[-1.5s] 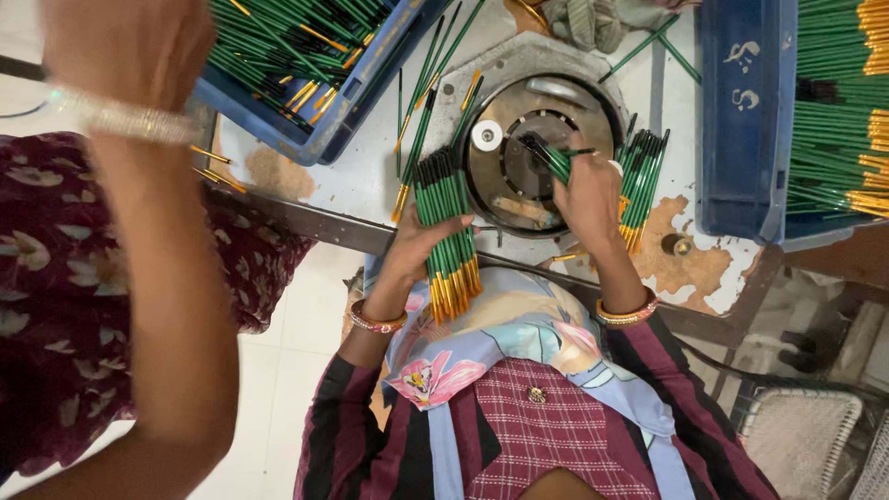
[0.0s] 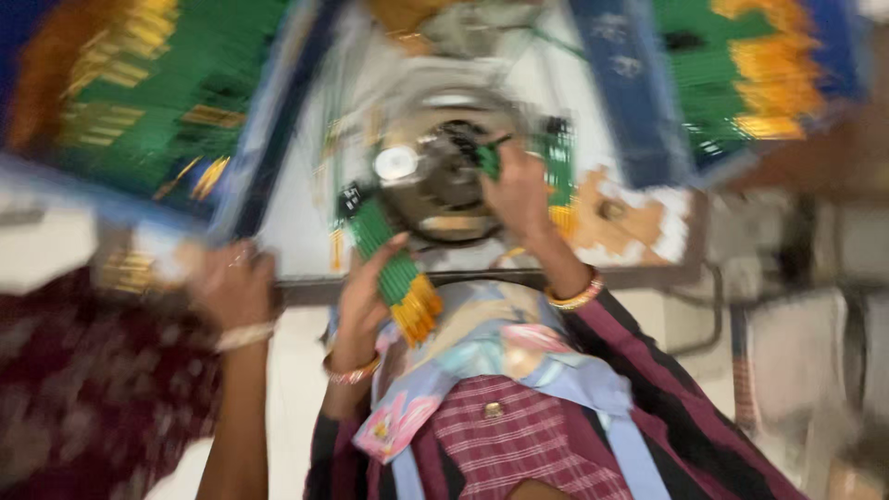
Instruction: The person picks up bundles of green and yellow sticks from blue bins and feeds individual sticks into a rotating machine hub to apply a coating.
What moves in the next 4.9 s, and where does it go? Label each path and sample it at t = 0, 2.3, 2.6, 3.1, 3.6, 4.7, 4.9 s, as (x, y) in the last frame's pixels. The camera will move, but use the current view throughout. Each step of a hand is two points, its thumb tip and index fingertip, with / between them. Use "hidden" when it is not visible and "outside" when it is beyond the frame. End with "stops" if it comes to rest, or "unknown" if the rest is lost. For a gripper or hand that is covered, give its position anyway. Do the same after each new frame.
large bundle of green and yellow brushes: (390, 264) hidden (393, 247) (401, 244) (403, 251) (433, 250) (422, 255)
small bunch of green brushes: (489, 160) outside hidden hidden hidden hidden hidden
small bunch of green brushes: hidden hidden hidden (502, 254) (522, 243) (530, 221) (606, 145)
right hand: (481, 171)/(488, 139) (675, 0)/outside (609, 156)/(601, 126) (502, 255)/(498, 250) (537, 218)/(532, 222) (542, 216)/(527, 214) (610, 163)/(603, 155)

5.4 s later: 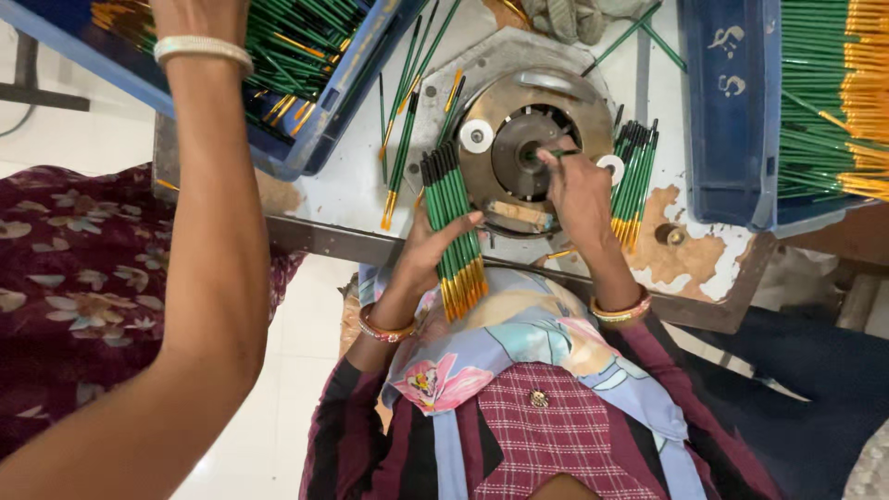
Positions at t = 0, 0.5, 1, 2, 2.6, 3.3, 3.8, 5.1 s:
large bundle of green and yellow brushes: (451, 231) (442, 231) (455, 242) (440, 236) (449, 241) (435, 237) (461, 248) (466, 249)
small bunch of green brushes: (556, 154) (556, 150) (548, 210) (548, 156) (679, 142) (551, 161) (556, 211) (544, 218)
left hand: (469, 218)/(461, 205) (458, 217)/(455, 209) (487, 251)/(480, 224) (451, 224)/(448, 215) (467, 228)/(459, 212) (453, 225)/(443, 214) (490, 255)/(482, 233) (493, 257)/(488, 233)
right hand: (550, 156)/(551, 152) (541, 148)/(548, 146) (545, 213)/(550, 203) (540, 163)/(549, 159) (648, 151)/(643, 156) (548, 169)/(557, 149) (545, 216)/(549, 203) (547, 217)/(537, 201)

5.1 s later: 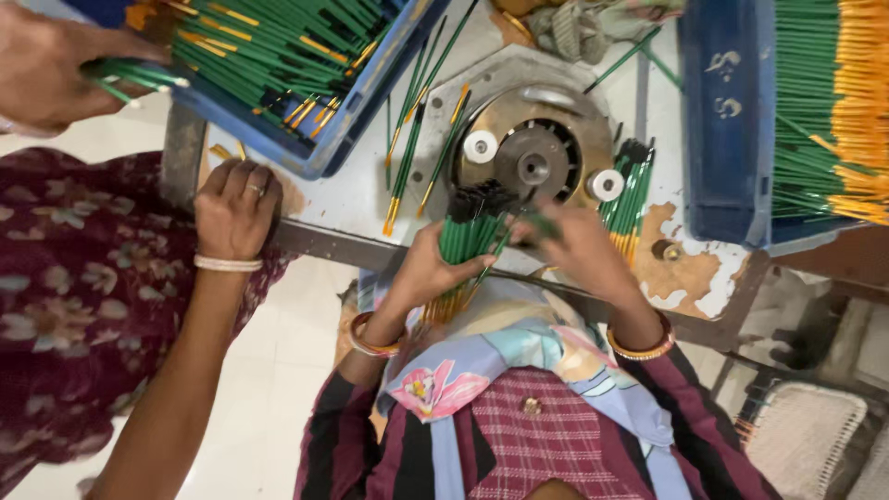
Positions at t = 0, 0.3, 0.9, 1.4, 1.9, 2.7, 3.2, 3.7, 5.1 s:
large bundle of green and yellow brushes: (463, 250) (468, 252) (446, 232) (440, 230) (446, 243) (442, 237) (442, 243) (439, 233) (443, 232)
small bunch of green brushes: (542, 225) (550, 230) (695, 159) (544, 165) (563, 172) (547, 174) (544, 171) (661, 162) (662, 154)
left hand: (489, 260)/(485, 236) (491, 270)/(492, 238) (476, 232)/(466, 218) (467, 231)/(460, 221) (469, 246)/(465, 233) (465, 230)/(460, 220) (460, 231)/(463, 222) (468, 232)/(466, 219) (461, 220)/(454, 202)
right hand: (545, 225)/(536, 208) (526, 243)/(534, 227) (642, 170)/(639, 173) (546, 180)/(557, 156) (551, 180)/(551, 163) (546, 181)/(552, 169) (546, 180)/(555, 162) (616, 170)/(615, 173) (622, 165)/(623, 167)

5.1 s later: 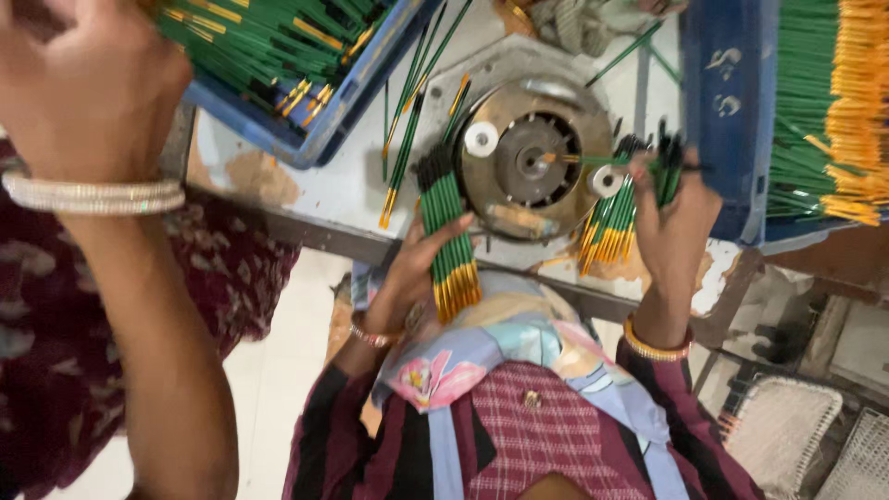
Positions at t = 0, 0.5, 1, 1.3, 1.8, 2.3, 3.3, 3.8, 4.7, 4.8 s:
large bundle of green and yellow brushes: (447, 237) (446, 232) (449, 247) (449, 247) (444, 247) (443, 258) (456, 239) (439, 239) (445, 251) (445, 246)
small bunch of green brushes: (667, 172) (548, 169) (593, 193) (605, 214) (551, 191) (551, 189) (560, 190) (547, 183) (549, 199) (548, 191)
left hand: (466, 227)/(459, 208) (469, 229)/(461, 215) (473, 245)/(470, 232) (482, 257)/(475, 235) (470, 248)/(460, 230) (468, 253)/(464, 240) (474, 244)/(468, 232) (458, 234)/(460, 227) (470, 240)/(455, 221) (471, 246)/(458, 228)
right hand: (627, 180)/(628, 182) (552, 194)/(561, 167) (555, 200)/(562, 176) (570, 220)/(568, 210) (549, 207)/(559, 182) (546, 202)/(559, 181) (561, 203)/(572, 178) (547, 199)/(562, 175) stops

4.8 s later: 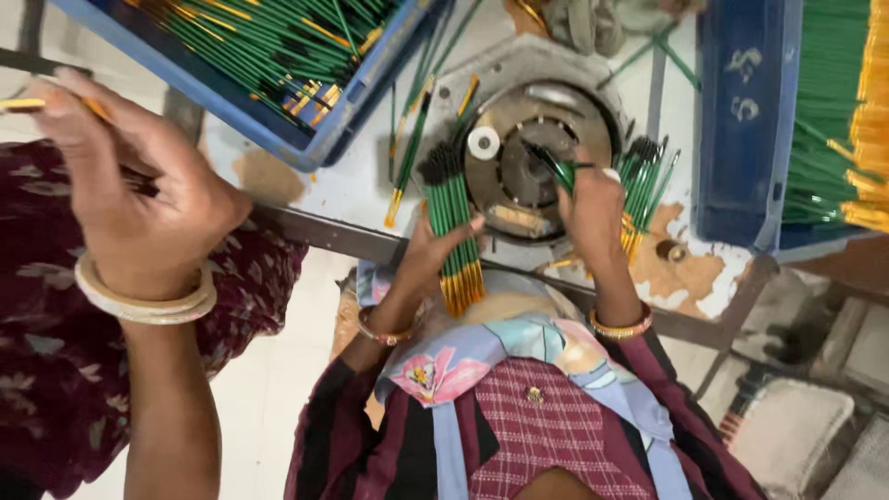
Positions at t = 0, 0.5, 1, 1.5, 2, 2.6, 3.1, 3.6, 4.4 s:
large bundle of green and yellow brushes: (453, 229) (456, 232) (450, 217) (447, 217) (464, 228) (452, 216) (464, 220) (483, 232) (410, 199)
small bunch of green brushes: (560, 169) (575, 164) (681, 176) (560, 159) (565, 214) (561, 160) (566, 151) (603, 210) (588, 153)
left hand: (479, 229)/(466, 210) (481, 227)/(479, 218) (474, 214)/(474, 201) (467, 212)/(457, 195) (491, 243)/(485, 223) (481, 218)/(476, 212) (480, 215)/(483, 207) (502, 250)/(503, 215) (432, 188)/(427, 182)
right hand: (559, 185)/(573, 151) (564, 174)/(578, 146) (630, 167)/(642, 159) (557, 177)/(571, 148) (550, 208)/(562, 203) (561, 171)/(576, 140) (564, 169)/(583, 132) (559, 223)/(566, 213) (582, 169)/(602, 143)

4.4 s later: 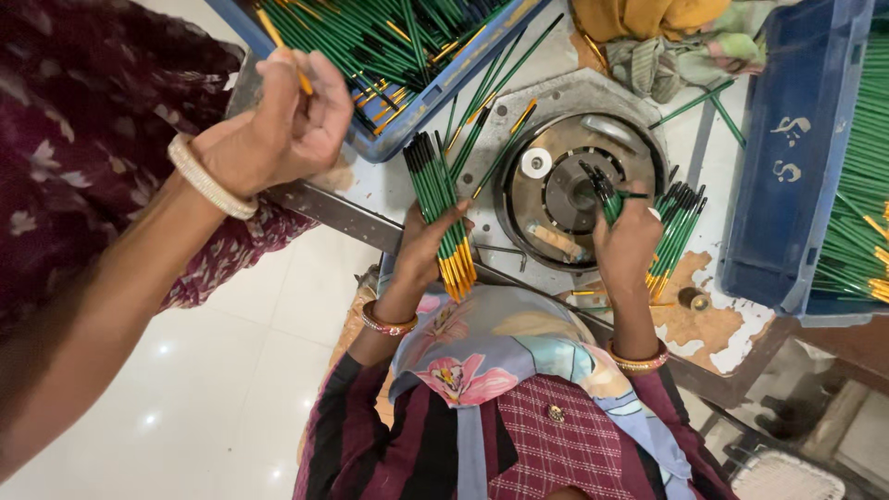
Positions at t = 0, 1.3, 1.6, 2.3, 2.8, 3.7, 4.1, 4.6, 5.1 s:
large bundle of green and yellow brushes: (440, 215) (420, 224) (428, 224) (411, 250) (434, 262) (449, 275) (413, 266) (433, 256) (471, 236)
single green brush with yellow tip: (501, 153) (501, 153) (501, 153) (503, 166) (452, 252) (507, 259) (542, 205) (559, 217) (583, 223)
left hand: (463, 208)/(458, 202) (444, 216)/(439, 207) (455, 224)/(442, 212) (437, 246)/(425, 233) (450, 255)/(457, 250) (478, 291)/(478, 280) (440, 261)/(436, 252) (457, 248)/(457, 241) (499, 245)/(494, 230)

